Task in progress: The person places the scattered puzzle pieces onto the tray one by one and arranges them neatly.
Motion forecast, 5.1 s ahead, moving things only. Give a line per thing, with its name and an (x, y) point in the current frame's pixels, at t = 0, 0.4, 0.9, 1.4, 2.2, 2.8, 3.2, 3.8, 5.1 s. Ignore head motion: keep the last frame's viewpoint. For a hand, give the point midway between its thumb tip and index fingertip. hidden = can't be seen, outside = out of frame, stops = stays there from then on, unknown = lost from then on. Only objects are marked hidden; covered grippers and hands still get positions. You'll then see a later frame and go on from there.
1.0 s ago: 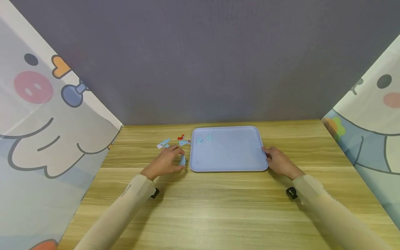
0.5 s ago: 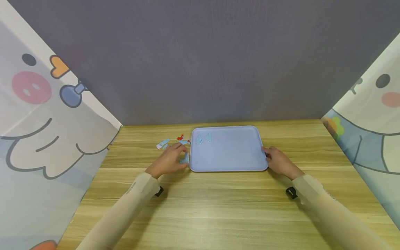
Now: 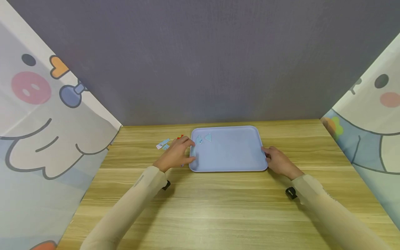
narrow light blue puzzle piece: (192, 152) (202, 147) (206, 141) (207, 140) (212, 138) (217, 139) stops
left hand: (194, 154) (203, 150) (209, 145) (211, 142) (216, 141) (219, 143) (220, 144) (217, 140) (176, 147)

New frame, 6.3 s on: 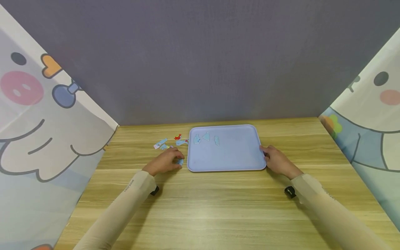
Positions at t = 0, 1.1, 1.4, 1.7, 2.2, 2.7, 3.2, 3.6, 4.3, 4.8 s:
small light blue puzzle piece with dark dot: (180, 162) (176, 158) (178, 155) (179, 151) (185, 148) (199, 143) (214, 139) (220, 136) (227, 137) (227, 138)
left hand: (180, 166) (176, 163) (176, 158) (178, 154) (185, 150) (204, 147) (216, 143) (223, 142) (229, 141) (229, 140)

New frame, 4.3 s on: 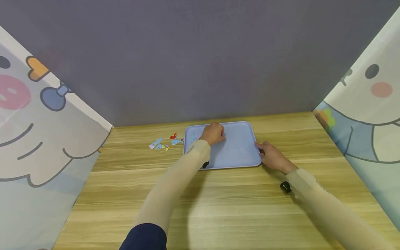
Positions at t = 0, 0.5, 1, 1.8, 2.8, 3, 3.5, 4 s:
left hand: (224, 139) (224, 138) (215, 140) (223, 141) (213, 132) (204, 130) (183, 134) (165, 141)

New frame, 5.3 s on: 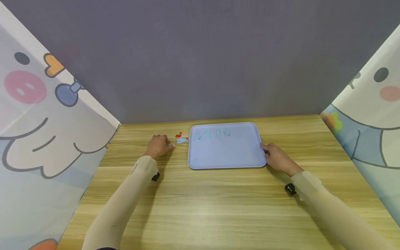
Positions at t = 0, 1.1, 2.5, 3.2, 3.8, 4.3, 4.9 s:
blue puzzle piece with yellow figure: (170, 144) (176, 139) (216, 134) (227, 136) (236, 136) stops
left hand: (168, 147) (177, 142) (216, 137) (228, 139) (238, 138) (239, 137) (234, 131)

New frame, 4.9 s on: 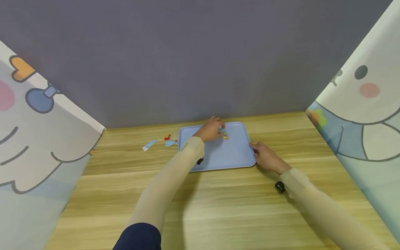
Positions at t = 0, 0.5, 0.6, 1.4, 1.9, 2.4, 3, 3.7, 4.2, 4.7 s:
left hand: (223, 132) (213, 132) (210, 133) (179, 128) (160, 137) (148, 143) (149, 145) (150, 150) stops

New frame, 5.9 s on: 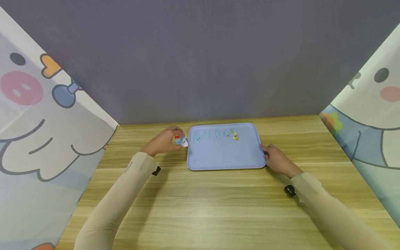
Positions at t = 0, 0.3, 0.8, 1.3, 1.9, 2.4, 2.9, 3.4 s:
long blue puzzle piece with white end: (183, 141) (190, 139) (203, 139) (217, 141) (231, 139) (237, 138) (241, 138) (244, 136)
left hand: (181, 143) (188, 141) (202, 139) (217, 142) (231, 141) (238, 140) (243, 139) (247, 137)

